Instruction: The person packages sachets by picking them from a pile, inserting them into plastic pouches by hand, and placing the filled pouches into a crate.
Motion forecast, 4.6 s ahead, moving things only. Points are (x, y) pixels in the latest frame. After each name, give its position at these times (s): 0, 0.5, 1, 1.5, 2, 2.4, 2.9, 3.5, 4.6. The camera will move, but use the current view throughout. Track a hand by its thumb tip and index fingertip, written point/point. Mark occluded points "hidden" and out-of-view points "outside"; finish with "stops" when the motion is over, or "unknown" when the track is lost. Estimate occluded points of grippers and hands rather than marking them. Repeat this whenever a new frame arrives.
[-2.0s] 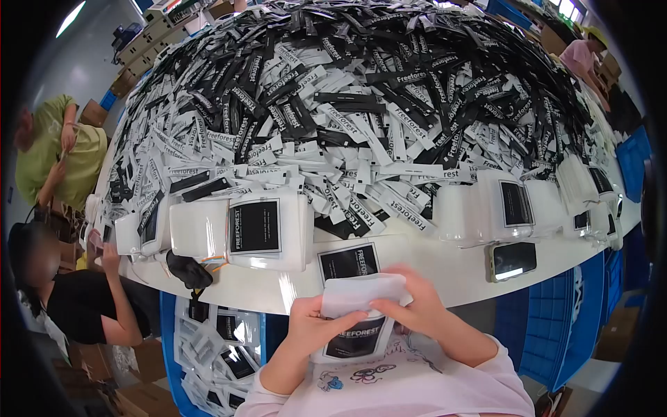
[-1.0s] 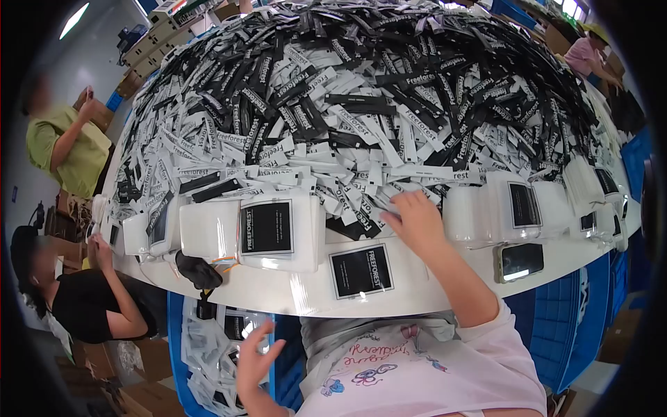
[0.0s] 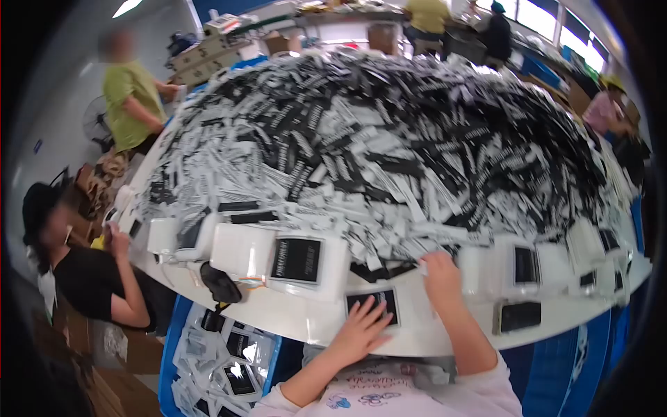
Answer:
clear pouch with black label: (373, 309) (373, 309) (373, 311) (381, 324) (358, 345) (380, 350) (373, 333) (378, 343) (261, 355)
bunch of black and white sachets: (423, 267) (415, 340) (458, 337) (447, 318) (417, 349) (408, 337) (427, 338) hidden hidden
left hand: (386, 337)/(391, 315) (408, 350)/(416, 342) (392, 334)/(396, 312) (399, 354)/(404, 346) (400, 364)/(407, 319) (394, 359)/(400, 320) (397, 359)/(381, 312) (401, 367)/(396, 312) (254, 359)/(257, 349)
right hand: (426, 266)/(425, 261) (417, 330)/(414, 325) (466, 322)/(463, 318) (434, 322)/(442, 318) (393, 354)/(400, 344) (393, 353)/(399, 340) (415, 348)/(400, 326) (401, 364)/(404, 356) (412, 266)/(413, 253)

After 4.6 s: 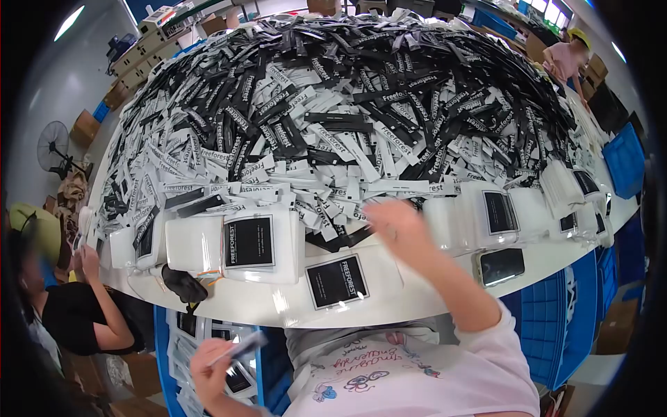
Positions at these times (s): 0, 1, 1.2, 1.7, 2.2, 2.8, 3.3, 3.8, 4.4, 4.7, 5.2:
clear pouch with black label: (338, 281) (338, 281) (338, 281) (335, 282) (330, 319) (336, 334) (329, 331) (338, 327) (353, 332) (344, 342) (222, 356)
bunch of black and white sachets: hidden (406, 108) (487, 191) (441, 280) (381, 322) (382, 321) (392, 314) hidden hidden hidden hidden
left hand: (228, 358)/(228, 347) (328, 340)/(327, 321) (357, 315)/(357, 292) (352, 302)/(353, 292) (378, 330)/(365, 286) (359, 336)/(356, 301) (373, 341)/(354, 290) (370, 344)/(344, 286) (357, 326)/(352, 300) (348, 318)/(350, 309) (224, 367)/(207, 343)
right hand: (371, 229)/(369, 214) (389, 117)/(396, 112) (460, 175)/(456, 193) (438, 264)/(435, 267) (367, 330)/(364, 309) (362, 337)/(366, 324) (406, 318)/(379, 314) (370, 340)/(362, 318) (375, 309)/(376, 296) (365, 312)/(369, 308) (406, 200)/(398, 186)

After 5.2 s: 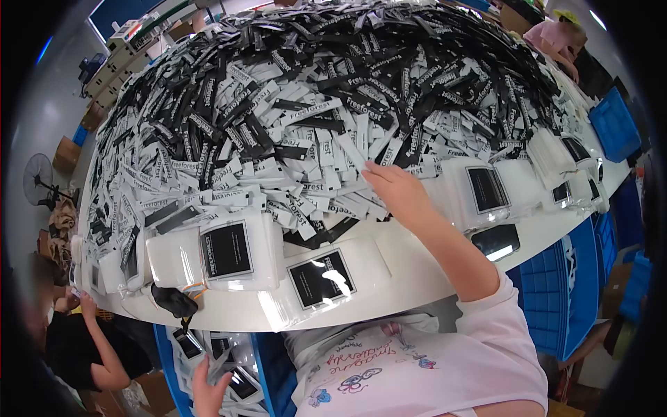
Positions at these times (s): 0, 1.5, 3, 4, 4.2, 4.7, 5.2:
clear pouch with black label: (322, 278) (329, 279) (328, 320) (340, 323) (340, 328) (346, 330) (262, 351)
bunch of black and white sachets: (354, 154) (426, 259) (431, 273) hidden hidden hidden hidden
left hand: (224, 377)/(204, 356) (337, 300)/(337, 288) (346, 327)/(318, 288) (352, 327)/(316, 272) (351, 323)/(324, 277) (347, 317)/(340, 300) (238, 360)/(240, 350)
right hand: (383, 187)/(372, 173) (413, 257)/(411, 262) (407, 279)/(394, 285) (364, 322)/(362, 314) (359, 316)/(357, 303) (366, 306)/(365, 296) (370, 229)/(362, 219)

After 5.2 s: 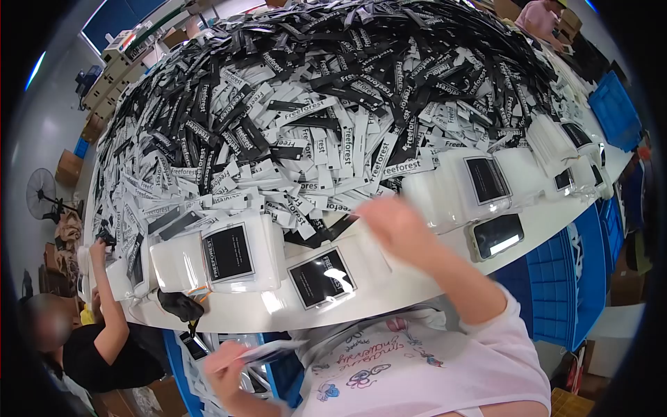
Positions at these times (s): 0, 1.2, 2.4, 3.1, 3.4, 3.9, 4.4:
clear pouch with black label: (322, 278) (322, 278) (338, 305) (339, 309) (334, 314) (337, 314) (349, 323)
bunch of black and white sachets: hidden (394, 129) (375, 306) (371, 312) (419, 296) (393, 303) (398, 286)
left hand: (242, 361)/(244, 351) (320, 335)/(316, 318) (374, 324)/(337, 282) (360, 336)/(344, 295) (372, 330)/(329, 287) (372, 326)/(331, 289) (371, 337)/(344, 287)
right hand: (368, 226)/(359, 216) (405, 142)/(394, 134) (363, 315)/(362, 298) (362, 323)/(368, 312) (429, 271)/(408, 289) (399, 283)/(373, 287) (420, 259)/(391, 254)

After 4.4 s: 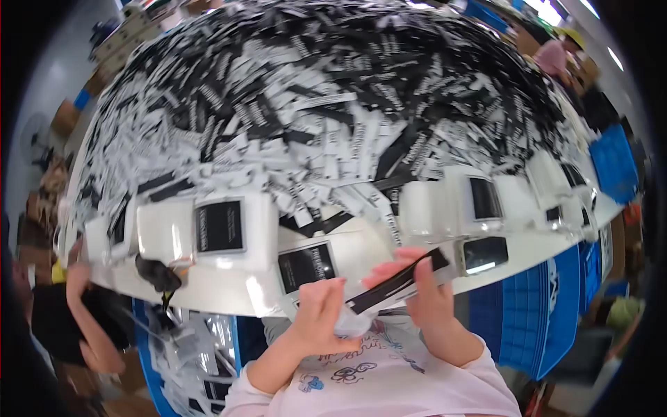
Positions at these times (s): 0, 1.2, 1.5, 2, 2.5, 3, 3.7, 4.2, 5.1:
clear pouch with black label: (336, 316) (311, 308) (324, 314) (331, 314) (305, 329) (221, 334) hidden hidden hidden
clear pouch with black label: (307, 266) (307, 266) (307, 266) (307, 266) (307, 266) (307, 266) (307, 266) (308, 271) (290, 317)
bunch of black and white sachets: hidden hidden hidden hidden hidden (405, 196) (483, 191) (428, 266) (372, 306)
left hand: (356, 333)/(341, 278) (353, 328)/(337, 274) (335, 323)/(315, 265) (341, 314)/(319, 276) (292, 320)/(296, 311) (233, 343)/(222, 323) (332, 299)/(330, 277) (323, 295)/(325, 284) (348, 333)/(347, 301)
right hand: (424, 258)/(395, 250) (347, 325)/(343, 311) (355, 322)/(349, 313) (358, 286)/(363, 273) (332, 317)/(330, 306) (403, 208)/(404, 197) (448, 191)/(449, 186) (418, 254)/(419, 251) (341, 311)/(349, 301)

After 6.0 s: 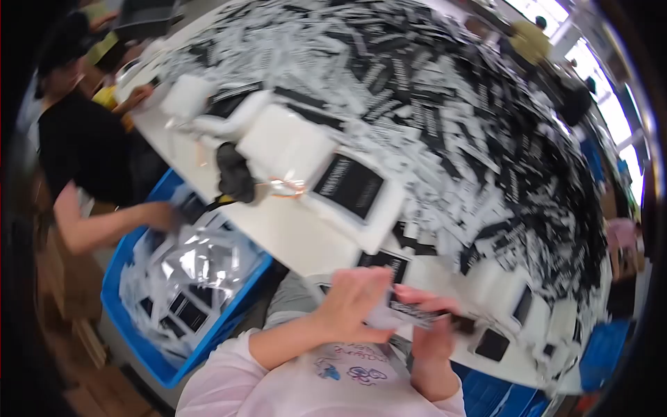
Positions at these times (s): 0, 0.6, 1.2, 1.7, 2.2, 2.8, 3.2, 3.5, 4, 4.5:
clear pouch with black label: (360, 302) (400, 310) (394, 306) (409, 310) (406, 328) (224, 269) hidden hidden hidden hidden
bunch of black and white sachets: hidden hidden hidden hidden hidden hidden (490, 232) (556, 235) (512, 233) (548, 280)
left hand: (386, 328)/(387, 270) (398, 340)/(415, 275) (398, 346)/(427, 289) (400, 320)/(419, 274) (392, 313)/(396, 302) (222, 276)/(223, 260) (304, 301)/(310, 288) (407, 311)/(424, 287) (401, 300)/(416, 286) (399, 300)/(409, 288)
right hand: (447, 320)/(424, 307) (417, 329)/(462, 303) (397, 333)/(407, 324) (414, 322)/(421, 304) (419, 319)/(425, 307) (475, 252)/(484, 242) (508, 233)/(511, 223) (581, 240)/(575, 236) (513, 244)/(508, 240) (541, 269)/(554, 270)

